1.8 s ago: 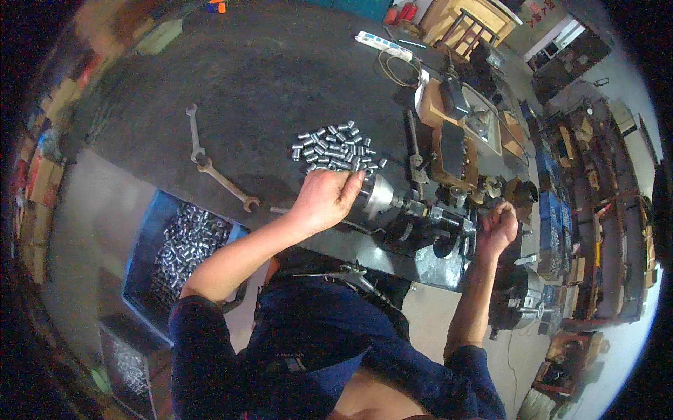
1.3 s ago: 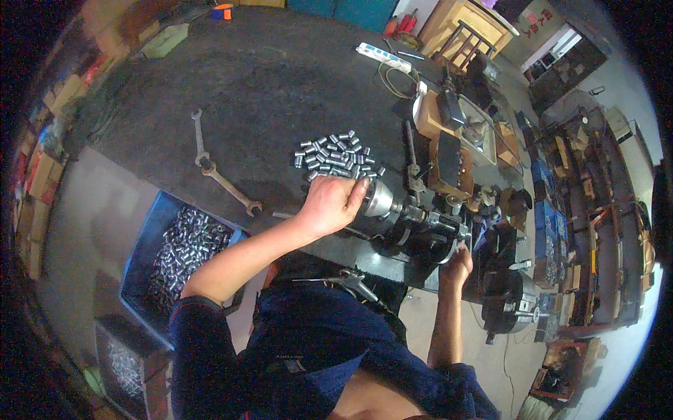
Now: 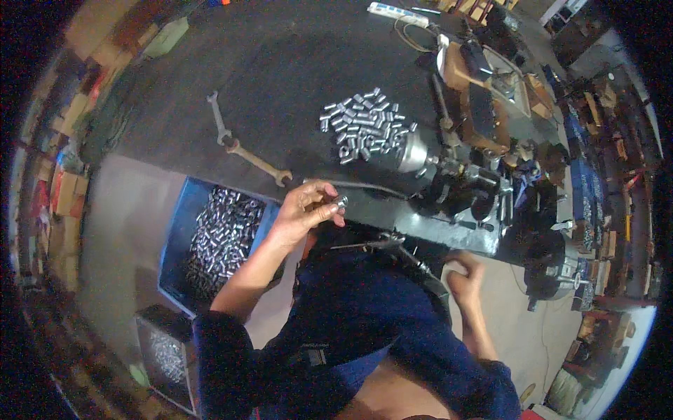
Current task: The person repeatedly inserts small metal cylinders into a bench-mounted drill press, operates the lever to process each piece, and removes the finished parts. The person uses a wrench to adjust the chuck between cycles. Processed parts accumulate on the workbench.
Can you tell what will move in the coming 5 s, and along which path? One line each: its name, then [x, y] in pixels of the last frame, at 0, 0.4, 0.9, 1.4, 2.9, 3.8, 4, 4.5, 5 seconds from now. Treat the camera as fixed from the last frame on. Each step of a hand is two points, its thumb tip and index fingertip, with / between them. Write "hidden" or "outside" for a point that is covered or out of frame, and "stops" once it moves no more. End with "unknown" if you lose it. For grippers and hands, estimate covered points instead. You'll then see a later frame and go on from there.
metal air blow gun: [391, 244] [388, 257] [399, 250] [395, 240] [376, 240] stops
machine crank handle: [503, 210] [503, 210] [503, 210] [503, 210] [507, 195] [512, 185] [505, 199] [503, 202] [516, 197]
small metal cylinder: [341, 202] [310, 225] [325, 230] [325, 237] hidden hidden hidden hidden hidden
left hand: [336, 206]/[337, 194] [307, 230]/[313, 217] [317, 226]/[325, 228] [327, 242]/[326, 233] [394, 151]/[397, 147] [397, 141]/[386, 152] [402, 142]/[389, 153] [398, 144]/[385, 157] [389, 142]/[378, 152]
right hand: [454, 269]/[451, 258] [409, 269]/[403, 253] [406, 261]/[408, 256] [400, 254]/[406, 250] [509, 196]/[500, 191] [508, 173]/[502, 173] [513, 207]/[506, 210] [512, 212]/[506, 213] [548, 195]/[540, 203]

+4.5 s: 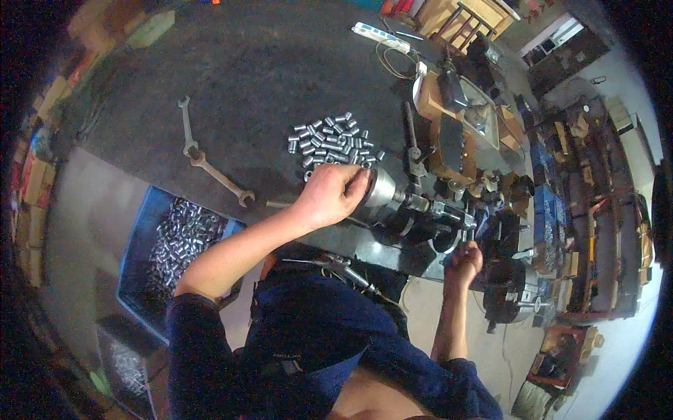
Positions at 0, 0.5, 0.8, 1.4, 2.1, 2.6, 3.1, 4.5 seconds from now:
machine crank handle: [467, 235] [481, 232] [470, 230] [471, 240] [469, 231] stops
small metal cylinder: hidden [365, 179] [357, 177] [219, 215] hidden hidden hidden hidden
small metal cylinder: hidden hidden hidden hidden [297, 147] [370, 183] [368, 180] hidden
left hand: [368, 175]/[354, 187] [360, 172]/[347, 180] [351, 168]/[336, 181] [219, 214]/[215, 212] [296, 154]/[290, 150] [362, 181]/[367, 171] [366, 178]/[367, 179] [367, 172]/[357, 190]
right hand: [475, 243]/[468, 244] [513, 230]/[504, 237] [476, 234]/[468, 237] [498, 252]/[491, 259] [469, 238]/[462, 236] [472, 239]/[464, 239] [469, 238]/[463, 237] [467, 235]/[462, 238]

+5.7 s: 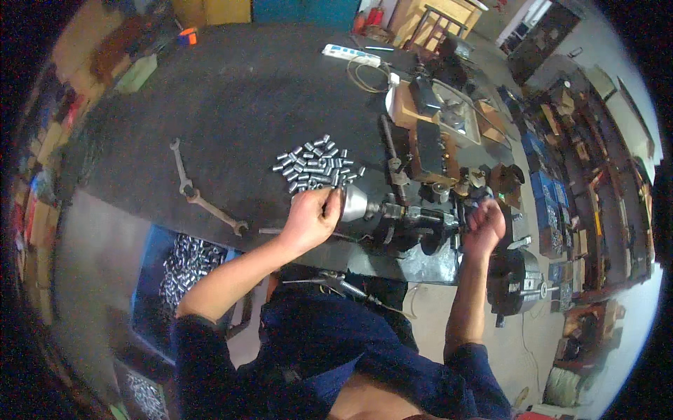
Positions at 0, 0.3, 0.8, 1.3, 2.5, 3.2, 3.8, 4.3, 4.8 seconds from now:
machine crank handle: [464, 216] [462, 218] [453, 213] [454, 232] [458, 225] [462, 208] [459, 235] [454, 209] [455, 226]
small metal cylinder: hidden hidden [344, 195] [252, 215] hidden hidden hidden hidden hidden
small metal cylinder: hidden hidden hidden hidden [342, 199] [343, 200] [343, 198] [342, 196] [318, 198]
left hand: [339, 193]/[332, 205] [332, 190]/[327, 203] [335, 187]/[323, 204] [240, 209]/[241, 231] [334, 200]/[337, 192] [339, 193]/[333, 201] [341, 190]/[335, 198] [337, 186]/[330, 195] [311, 187]/[303, 200]
right hand: [496, 202]/[485, 210] [495, 207]/[484, 212] [459, 198]/[450, 201] [469, 237]/[457, 242] [458, 232]/[454, 234] [486, 187]/[477, 192] [488, 241]/[476, 248] [468, 189]/[462, 192] [463, 230]/[455, 235]

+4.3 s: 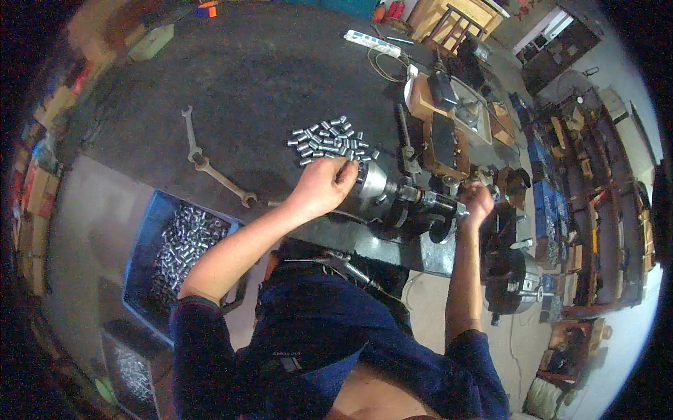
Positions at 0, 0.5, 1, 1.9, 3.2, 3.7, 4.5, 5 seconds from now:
machine crank handle: [463, 204] [461, 221] [467, 231] [465, 224] [463, 229] [460, 222] [463, 217] [466, 230]
small metal cylinder: [359, 175] [335, 175] [209, 225] hidden hidden hidden hidden hidden
small metal cylinder: hidden hidden hidden [356, 180] hidden hidden [320, 175] hidden
left hand: [355, 165]/[346, 174] [329, 163]/[319, 176] [211, 227]/[205, 224] [348, 178]/[351, 174] [360, 166]/[348, 183] [355, 167]/[342, 185] [313, 163]/[301, 184] [220, 221]/[215, 217]
right hand: [478, 186]/[471, 188] [469, 226]/[461, 230] [500, 231]/[489, 238] [467, 231]/[460, 232] [486, 238]/[477, 244] [469, 228]/[459, 233] [467, 210]/[460, 211] [484, 243]/[477, 244]

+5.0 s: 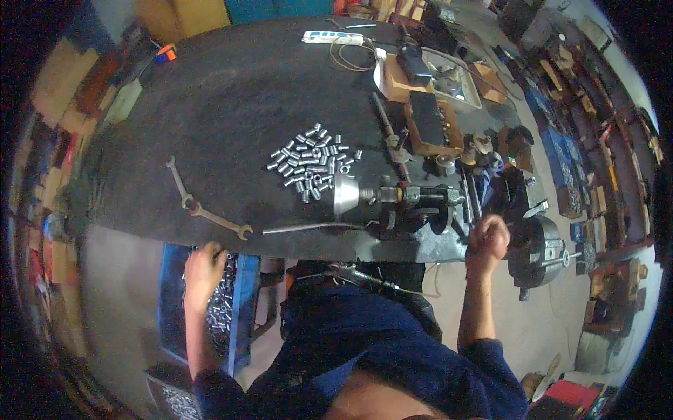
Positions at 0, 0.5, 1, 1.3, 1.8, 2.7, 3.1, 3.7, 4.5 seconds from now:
machine crank handle: [470, 210] [451, 197] [451, 197] [451, 197] [456, 192] [462, 198] [467, 207] stops
silver conical chuck: [346, 194] [342, 192] [342, 192] [342, 192] [342, 192] [352, 189] [356, 191] [357, 186] [360, 185]
small metal cylinder: hidden hidden [303, 198] [305, 198] [312, 191] [335, 188] [338, 188] [338, 187] hidden
left hand: [225, 254]/[219, 252] [308, 195]/[304, 181] [303, 201]/[301, 193] [306, 206]/[300, 200] [304, 198]/[306, 186] [329, 190]/[330, 183] [334, 188]/[337, 188] [341, 190]/[341, 181] [338, 181]/[334, 189]
right hand: [492, 220]/[484, 222] [446, 169]/[451, 138] [433, 159]/[435, 130] [441, 160]/[446, 132] [466, 185]/[458, 176] [465, 203]/[459, 205] [482, 215]/[473, 219] [495, 212]/[487, 218] [488, 214]/[479, 219]

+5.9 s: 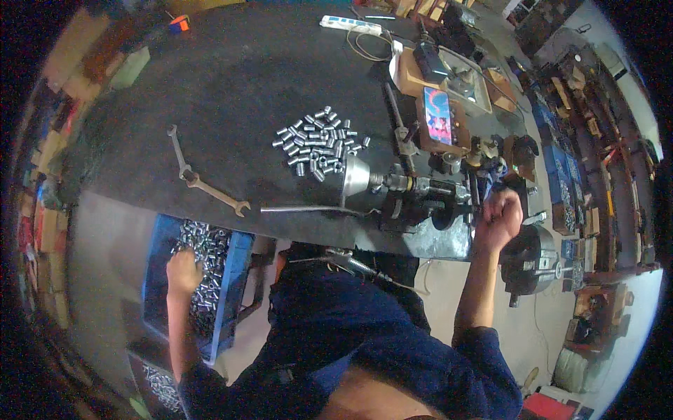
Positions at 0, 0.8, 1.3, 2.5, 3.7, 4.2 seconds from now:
small metal cylinder: hidden hidden [325, 171] [349, 170] hidden [343, 170]
left hand: [203, 251]/[197, 252] [381, 191]/[382, 184] [321, 178]/[325, 165] [347, 172]/[348, 165] [341, 161]/[335, 176] [341, 162]/[331, 176]
right hand: [513, 195]/[500, 200] [467, 202]/[461, 202] [467, 197]/[461, 198] [487, 218]/[478, 218] [484, 213]/[475, 217] [512, 189]/[501, 193]

